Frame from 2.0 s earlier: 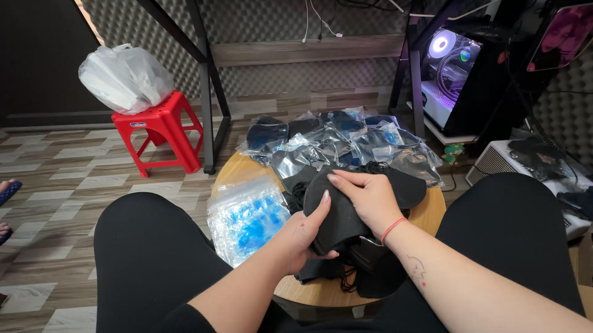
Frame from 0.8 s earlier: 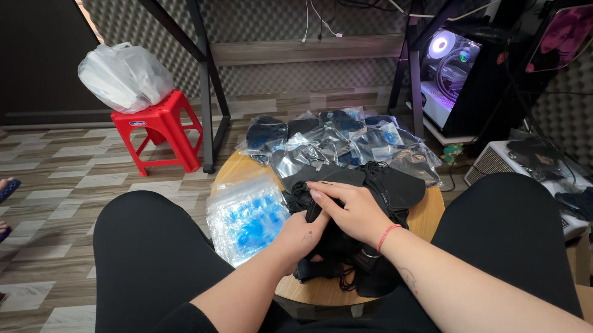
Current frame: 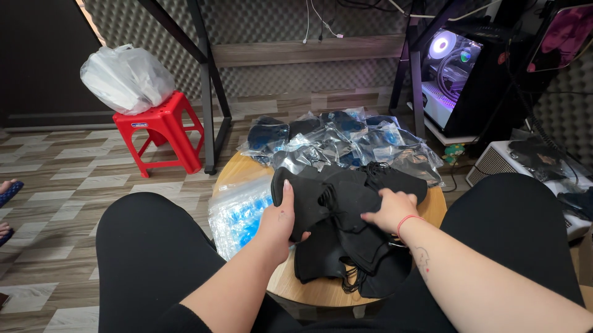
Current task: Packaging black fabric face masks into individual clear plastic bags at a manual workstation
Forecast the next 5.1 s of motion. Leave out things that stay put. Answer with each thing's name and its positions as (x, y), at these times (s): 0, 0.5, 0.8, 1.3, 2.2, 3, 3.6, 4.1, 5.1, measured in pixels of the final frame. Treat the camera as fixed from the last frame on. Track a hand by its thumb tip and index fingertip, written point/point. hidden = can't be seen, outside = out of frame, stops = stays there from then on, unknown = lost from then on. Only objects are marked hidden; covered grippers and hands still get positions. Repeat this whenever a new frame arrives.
stack of black fabric masks: (299, 201) (306, 202) (310, 203) (317, 211) (328, 211) (324, 217) (318, 208) (317, 207) (331, 202)
black fabric mask: (357, 203) (356, 198) (377, 168) (339, 195) (331, 209) hidden hidden hidden hidden
clear plastic bag: (241, 216) (241, 216) (241, 216) (241, 216) (241, 216) (241, 216) (241, 216) (241, 216) (257, 222)
left hand: (286, 183)/(287, 210) (296, 182)/(290, 213) (299, 179)/(295, 210) (315, 186)/(333, 215) (335, 194)/(334, 209) (333, 210)/(328, 228) (315, 186)/(313, 216) (315, 185)/(309, 214) (240, 208)/(219, 215)
right hand: (363, 217)/(380, 194) (367, 194)/(381, 188) (396, 150)/(400, 157) (349, 176)/(347, 181) (334, 183)/(329, 175) (315, 201)/(308, 188) (325, 208)/(325, 194) (327, 218)/(331, 188) (344, 196)/(350, 193)

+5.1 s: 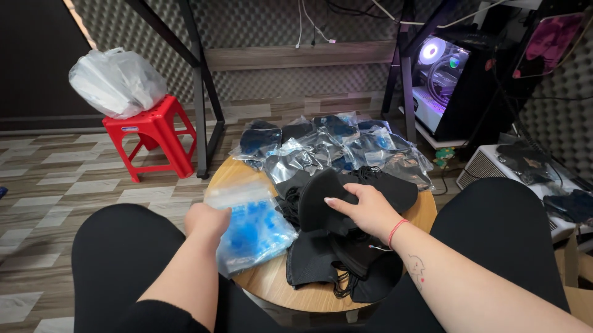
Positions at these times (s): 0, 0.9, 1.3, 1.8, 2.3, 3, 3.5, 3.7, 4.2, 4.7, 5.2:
stack of black fabric masks: (323, 203) (319, 189) (322, 199) (314, 214) (315, 221) (323, 210) (328, 206) (331, 202) (334, 197) (333, 195) (333, 203)
clear plastic bag: (250, 225) (271, 164) (284, 173) (275, 163) (309, 186) (298, 173) (294, 160) (294, 153) (294, 151) (309, 166) (317, 187)
left hand: (232, 211)/(212, 218) (270, 181)/(267, 179) (270, 181)/(276, 191) (259, 168)/(266, 161) (304, 193)/(307, 203) (309, 200)/(306, 179) (308, 206)/(310, 181) (308, 205)/(313, 182) (317, 206)/(314, 178) (330, 207)/(335, 192) (328, 205)/(334, 193)
right hand: (337, 198)/(342, 195) (331, 185)/(323, 186) (329, 197)/(328, 197) (317, 216)/(316, 205) (314, 221)/(308, 203) (321, 202)/(322, 198) (325, 197)/(325, 195) (328, 189)/(329, 187) (334, 188)/(335, 185) (332, 183)/(336, 190) (322, 189)/(328, 188)

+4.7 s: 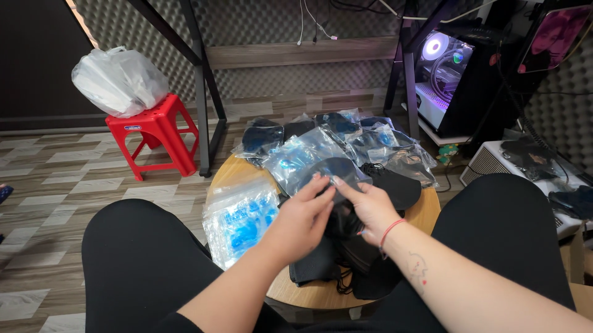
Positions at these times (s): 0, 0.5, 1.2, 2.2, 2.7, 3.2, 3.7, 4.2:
stack of black fabric masks: (335, 192) (335, 201) (344, 204) (298, 190) (318, 191) (326, 205) (323, 206) (304, 188)
clear plastic bag: (310, 164) (319, 184) (342, 198) (304, 188) (318, 182) (323, 193) (319, 192) (300, 183)
left hand: (332, 204)/(337, 189) (331, 203)/(336, 190) (332, 192)/(339, 193) (283, 173)/(283, 188) (320, 189)/(317, 192) (313, 176)/(319, 191) (323, 191)/(309, 198) (291, 168)/(290, 182)
right hand: (334, 181)/(338, 187) (324, 186)/(330, 186) (330, 194)/(347, 188) (346, 163)/(343, 202) (332, 171)/(324, 174) (330, 181)/(334, 177) (365, 160)/(353, 173) (324, 179)/(324, 183)

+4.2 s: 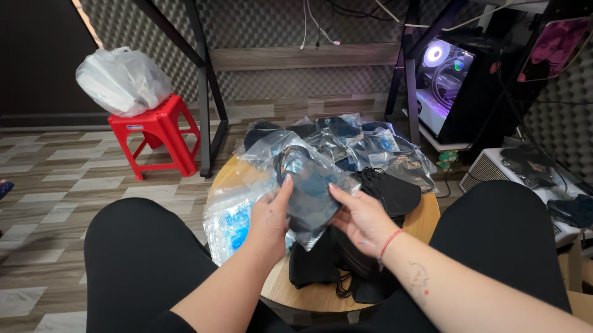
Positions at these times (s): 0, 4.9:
left hand: (295, 172)/(293, 186) (269, 203)/(281, 203)

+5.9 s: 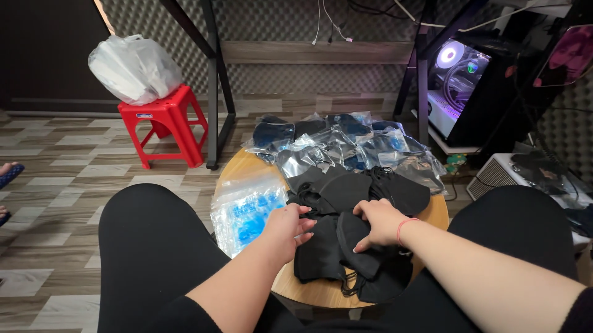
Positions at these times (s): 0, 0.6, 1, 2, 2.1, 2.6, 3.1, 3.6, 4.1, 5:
black fabric mask: (359, 242) (352, 203) (336, 218) (295, 197) (293, 197) (312, 194) (334, 213) (336, 215) (334, 216) (297, 193)
black fabric mask: hidden (368, 255) (368, 255) (365, 213) (361, 199) (339, 208) (338, 214) (339, 215) (337, 216) hidden
black fabric mask: hidden hidden hidden hidden (374, 258) (374, 258) (374, 258) (374, 258) (374, 258) (361, 246)
left hand: (298, 212)/(307, 211) (302, 197)/(314, 212) (330, 200)/(333, 219) (282, 186)/(285, 204) (280, 186)/(284, 204) (322, 186)/(337, 204) (341, 201)/(347, 215) (340, 204)/(346, 218) (336, 202)/(345, 221) (289, 187)/(283, 203)
right hand: (355, 251)/(356, 214) (360, 185)/(363, 184) (337, 199)/(338, 201) (363, 190)/(366, 188) (367, 178)/(372, 178) (346, 188)/(347, 183) (340, 192)/(338, 186) (340, 194)/(338, 187) (337, 197)/(336, 193) (353, 242)/(361, 216)

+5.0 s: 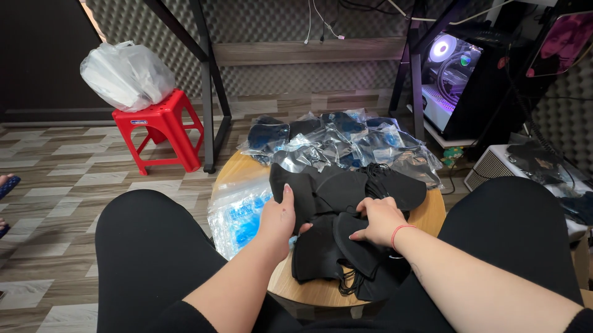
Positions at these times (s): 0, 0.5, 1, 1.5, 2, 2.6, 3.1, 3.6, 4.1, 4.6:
black fabric mask: (293, 192) (296, 193) (303, 197) (315, 204) (329, 211) (330, 211) (327, 224) (301, 195) (296, 195) (301, 196)
black fabric mask: (359, 242) (359, 232) (353, 185) (335, 205) (333, 211) hidden hidden hidden hidden hidden
left hand: (284, 187)/(280, 203) (287, 189)/(282, 204) (294, 187)/(292, 207) (323, 182)/(330, 203) (331, 193)/(340, 211) (327, 198)/(333, 217) (332, 211)/(330, 235) (279, 182)/(282, 202) (288, 182)/(288, 199) (296, 182)/(298, 199)
right hand: (352, 239)/(359, 213) (354, 220)/(362, 209) (367, 168)/(366, 169) (338, 188)/(339, 179) (336, 191)/(333, 184) (327, 196)/(324, 166) (321, 209)/(310, 195) (338, 203)/(343, 188) (354, 197)/(367, 189) (354, 198)/(370, 193)

